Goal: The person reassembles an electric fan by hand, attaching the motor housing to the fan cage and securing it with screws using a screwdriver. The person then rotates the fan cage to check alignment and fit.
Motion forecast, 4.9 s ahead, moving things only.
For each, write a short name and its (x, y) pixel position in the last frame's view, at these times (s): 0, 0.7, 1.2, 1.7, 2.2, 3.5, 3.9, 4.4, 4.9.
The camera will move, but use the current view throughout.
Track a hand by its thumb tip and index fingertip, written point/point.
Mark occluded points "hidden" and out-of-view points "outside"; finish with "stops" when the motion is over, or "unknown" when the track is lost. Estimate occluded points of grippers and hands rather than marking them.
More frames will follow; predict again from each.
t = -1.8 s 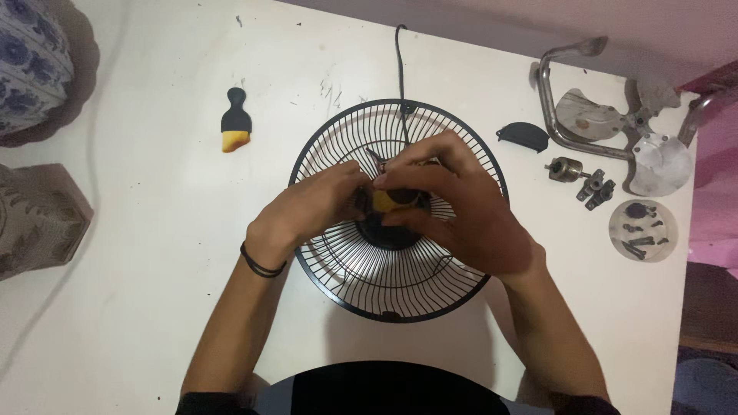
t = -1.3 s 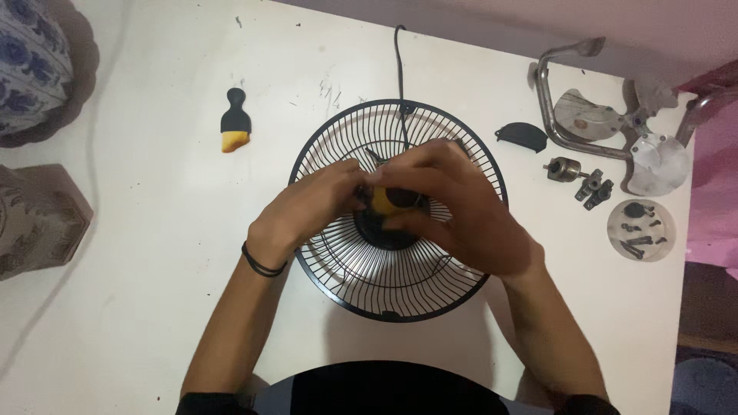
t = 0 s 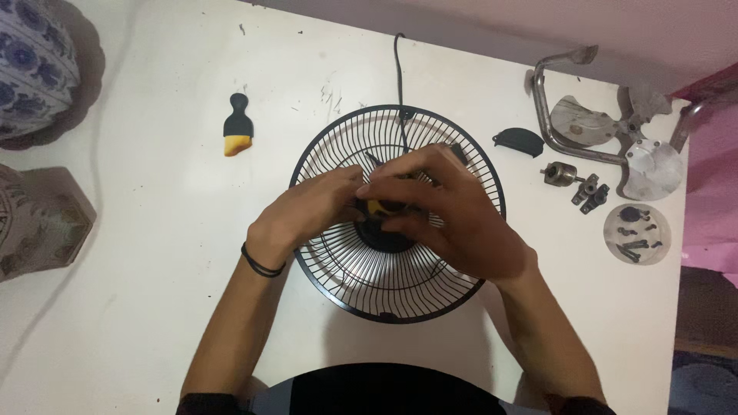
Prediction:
yellow and black screwdriver: (383, 207) (395, 200) (388, 211) (396, 212) (387, 209) (385, 207) (374, 216) (369, 215) (364, 216)
left hand: (358, 219)/(364, 201) (358, 221)/(370, 200) (359, 218)/(369, 199) (359, 218)/(369, 197) (359, 216)/(367, 199) (359, 218)/(371, 194) (356, 213)/(363, 199) (356, 203)/(361, 196) (360, 204)/(360, 197)
right hand: (381, 230)/(366, 197) (384, 227)/(378, 180) (386, 239)/(378, 201) (396, 237)/(370, 169) (371, 240)/(372, 192) (373, 221)/(368, 186) (375, 232)/(357, 205) (374, 239)/(353, 198) (367, 241)/(350, 206)

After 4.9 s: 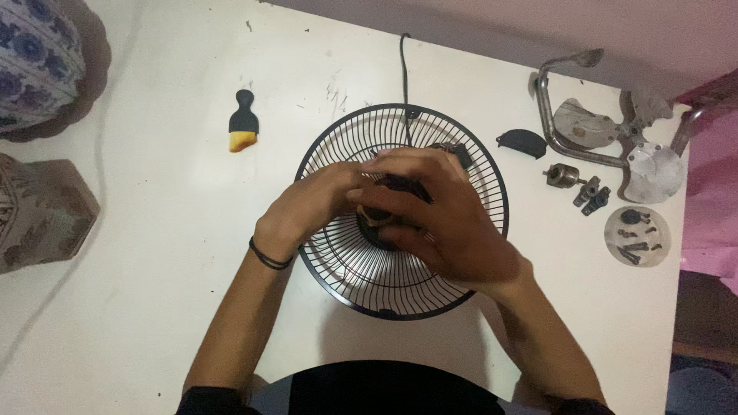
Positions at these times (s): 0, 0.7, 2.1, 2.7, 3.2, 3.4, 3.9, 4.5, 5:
yellow and black screwdriver: (374, 212) (395, 198) (391, 212) (383, 216) (391, 200) (384, 201) (389, 208) (387, 208) (399, 196)
right hand: (375, 238)/(360, 202) (383, 233)/(402, 175) (386, 241)/(393, 199) (386, 236)/(370, 203) (374, 232)/(382, 181) (387, 231)/(375, 186) (386, 239)/(389, 193) (397, 225)/(379, 193) (392, 220)/(400, 177)

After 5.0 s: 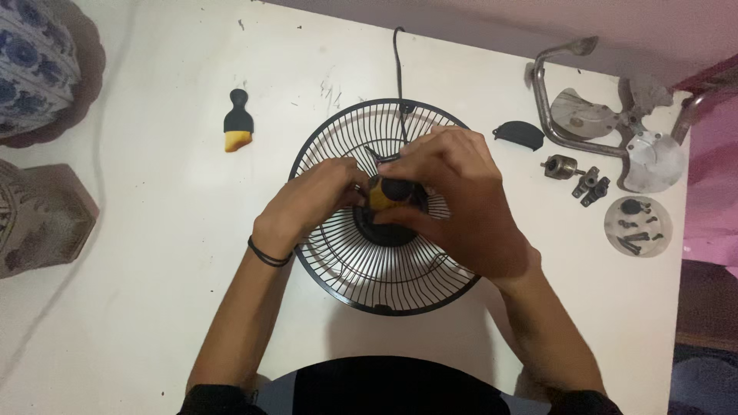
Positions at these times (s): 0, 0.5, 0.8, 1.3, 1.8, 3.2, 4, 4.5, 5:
yellow and black screwdriver: (389, 194) (382, 201) (384, 203) (409, 186) (625, 183) (684, 258) (716, 282) (715, 282) (721, 267)
left hand: (362, 201)/(365, 190) (361, 202)/(366, 187) (361, 202)/(366, 190) (364, 196)/(367, 191) (383, 189)/(383, 183) (640, 242)/(651, 231) (649, 247)/(659, 233) (648, 249)/(659, 233) (671, 246)/(663, 236)
right hand: (383, 218)/(388, 175) (388, 223)/(372, 185) (375, 235)/(384, 189) (394, 205)/(419, 165) (659, 195)/(662, 144) (672, 255)/(674, 236) (659, 243)/(674, 231) (661, 246)/(675, 234) (678, 247)/(687, 233)

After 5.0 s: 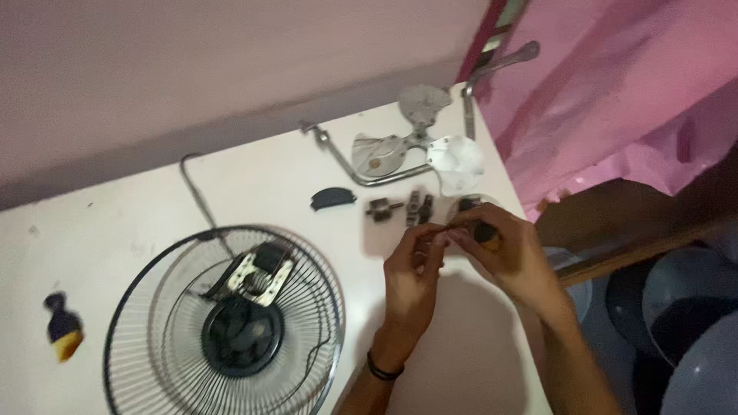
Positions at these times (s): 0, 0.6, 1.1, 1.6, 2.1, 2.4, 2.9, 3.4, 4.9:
yellow and black screwdriver: (487, 236) (379, 288) (271, 320) (279, 264) (262, 268) (263, 264) (255, 270) (239, 283) (139, 313)
small screw: hidden (326, 293) (222, 345) (240, 329) (234, 333) (232, 333) (228, 337) (228, 336) hidden
left hand: (444, 241)/(443, 230) (319, 308)/(321, 291) (209, 353)/(211, 339) (215, 347)/(221, 336) (222, 347)/(217, 331) (219, 348)/(214, 334) (219, 351)/(209, 339) (217, 350)/(210, 338) (193, 333)/(194, 326)
right hand: (451, 237)/(454, 219) (343, 303)/(335, 281) (232, 349)/(222, 330) (305, 225)/(305, 216) (281, 219)/(277, 213) (285, 214)/(281, 208) (273, 219)/(270, 212) (252, 235)/(255, 221) (110, 309)/(103, 296)

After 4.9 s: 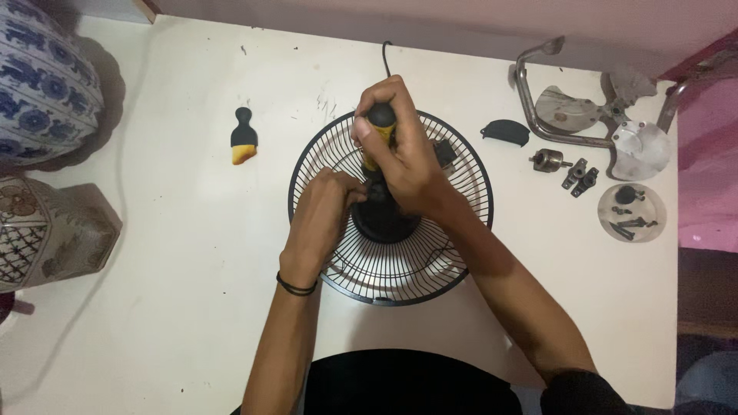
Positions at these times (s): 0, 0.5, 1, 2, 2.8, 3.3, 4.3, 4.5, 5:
yellow and black screwdriver: (377, 141) (369, 135) (365, 141) (364, 153) (351, 163) (342, 163) (348, 166) stops
left hand: (360, 193)/(362, 188) (355, 192)/(357, 188) (348, 192)/(353, 185) (362, 191)/(359, 179) (362, 199)/(352, 185) (359, 199)/(361, 189) (337, 183)/(343, 183) (333, 178)/(343, 174) (329, 193)/(335, 175)
right hand: (361, 125)/(361, 112) (349, 123)/(350, 111) (354, 133)/(348, 118) (360, 168)/(341, 135) (340, 185)/(327, 148) (330, 187)/(317, 145) (347, 184)/(326, 150) (349, 184)/(327, 149) (351, 185)/(331, 147)

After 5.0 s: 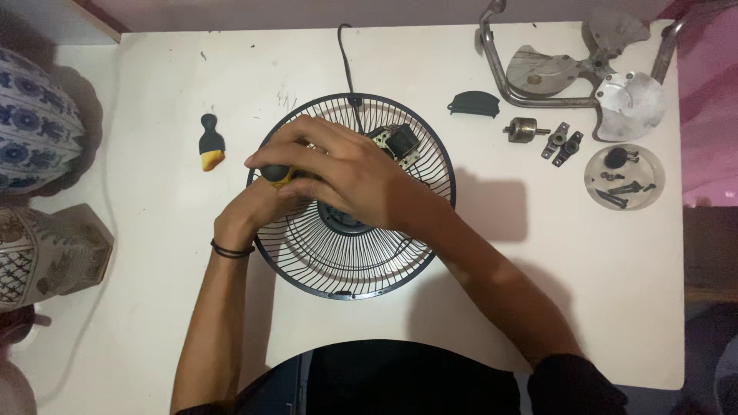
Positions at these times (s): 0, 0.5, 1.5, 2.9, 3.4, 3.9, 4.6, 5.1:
yellow and black screwdriver: (279, 175) (278, 187) (286, 177) (306, 153) (301, 166) (306, 166) (307, 165) (313, 173)
left hand: (304, 195)/(310, 176) (318, 192)/(318, 165) (313, 194)/(315, 177) (322, 200)/(313, 195) (323, 196)/(319, 187) (322, 197)/(320, 188) (318, 194)/(325, 187) (323, 201)/(323, 194)
right hand: (285, 197)/(253, 162) (280, 214)/(252, 175) (291, 199)/(261, 163) (306, 159)/(290, 123) (303, 167)/(274, 134) (312, 171)/(279, 139) (297, 187)/(287, 144) (313, 188)/(298, 156)

